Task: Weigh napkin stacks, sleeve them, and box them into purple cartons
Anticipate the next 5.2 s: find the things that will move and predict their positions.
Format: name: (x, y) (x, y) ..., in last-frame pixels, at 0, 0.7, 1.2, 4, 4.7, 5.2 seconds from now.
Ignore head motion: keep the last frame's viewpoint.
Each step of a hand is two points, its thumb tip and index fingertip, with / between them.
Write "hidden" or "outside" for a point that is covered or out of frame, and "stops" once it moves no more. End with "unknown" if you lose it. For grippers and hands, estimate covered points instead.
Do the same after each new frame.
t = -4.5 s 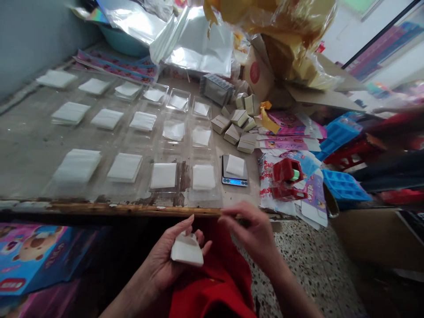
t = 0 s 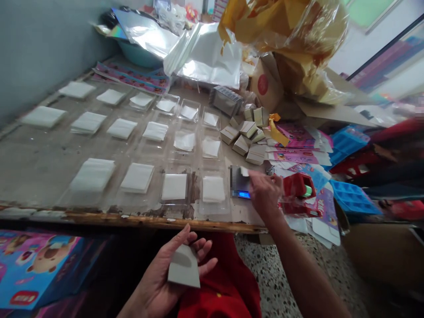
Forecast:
thin white napkin stack: (184, 267) (185, 273) (187, 273) (194, 268) (192, 271) (197, 268)
left hand: (191, 231)/(193, 236) (197, 240)/(197, 236) (198, 241)/(199, 238) (200, 230)/(192, 250) (200, 234)/(194, 251) (200, 230)/(201, 245)
right hand: (255, 179)/(250, 173) (245, 183)/(244, 185) (244, 185)/(243, 187) (199, 288)/(198, 270) (196, 288)/(195, 282) (211, 256)/(208, 260)

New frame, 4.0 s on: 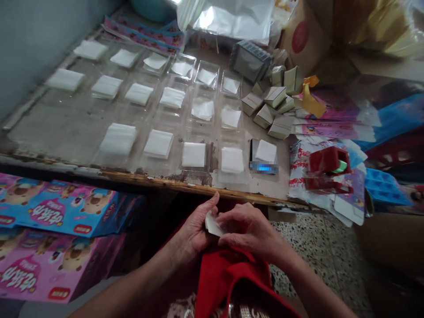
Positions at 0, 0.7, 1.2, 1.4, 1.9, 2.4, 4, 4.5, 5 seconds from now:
thin white napkin stack: (214, 224) (212, 227) (215, 225) (216, 226) (212, 212) (208, 211) (134, 221) (59, 232) (85, 203)
white napkin stack: (266, 151) (266, 151) (266, 151) (266, 151) (266, 151) (266, 151) (100, 111) (7, 126) (24, 120)
left hand: (218, 195)/(212, 210) (218, 199)/(213, 212) (218, 195)/(220, 207) (223, 197)/(224, 203) (221, 187)/(222, 186) (219, 187)/(218, 184) (110, 196)/(111, 207) outside/(1, 223) (39, 178)/(46, 195)
right hand: (220, 239)/(219, 226) (218, 238)/(216, 235) (231, 216)/(227, 219) (282, 167)/(278, 166) (269, 157)/(267, 152) (290, 145)/(287, 141) (83, 102)/(96, 111) outside (52, 235)/(35, 220)

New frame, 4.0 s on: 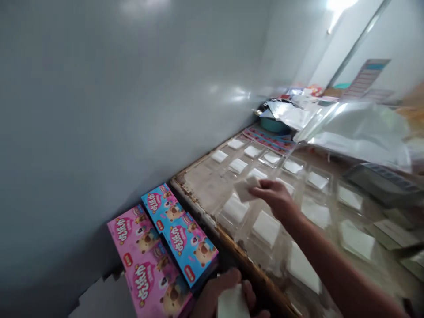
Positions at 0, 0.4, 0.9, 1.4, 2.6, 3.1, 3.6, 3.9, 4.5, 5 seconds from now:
thin white napkin stack: (233, 303) (190, 266) (212, 253) (240, 272) outside outside stops
white napkin stack: (246, 188) (192, 172) (199, 171) stops
left hand: (236, 265)/(236, 278) (186, 232)/(183, 240) (210, 222)/(210, 238) (243, 238)/(242, 257) outside/(378, 297) unknown
right hand: (252, 188)/(250, 191) (194, 175)/(193, 174) (211, 283)/(207, 259) (254, 277)/(247, 273) outside unknown

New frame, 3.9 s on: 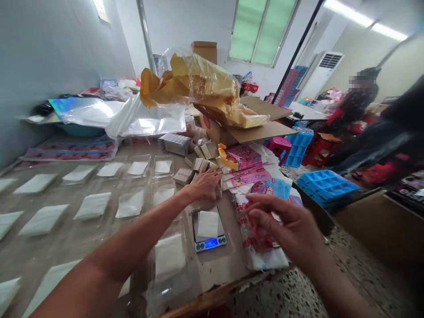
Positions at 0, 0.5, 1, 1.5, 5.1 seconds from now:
thick white napkin bundle: (215, 186) (169, 282) outside outside outside
grey cardboard cover card: hidden (162, 293) outside outside outside
left hand: (217, 196)/(225, 178) (135, 308)/(148, 235) outside/(132, 287) outside/(151, 280) unknown
right hand: (251, 210)/(246, 196) (167, 305)/(173, 261) outside outside outside/(195, 314)

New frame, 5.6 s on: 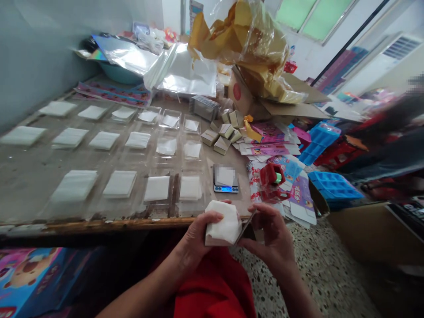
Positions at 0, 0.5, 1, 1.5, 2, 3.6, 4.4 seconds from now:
thick white napkin bundle: (222, 223) (228, 227) (234, 231) (225, 232) (226, 234) (201, 212) (203, 221)
grey cardboard cover card: (246, 229) (266, 234) hidden hidden hidden hidden hidden
single translucent white sheet: (223, 220) (230, 224) (236, 227) (271, 217) hidden hidden hidden
right hand: (241, 236)/(254, 210) (275, 241)/(277, 236) (243, 253)/(239, 245) (276, 223)/(276, 221) (228, 246)/(231, 231) (224, 179)/(222, 178) (234, 167)/(234, 164)

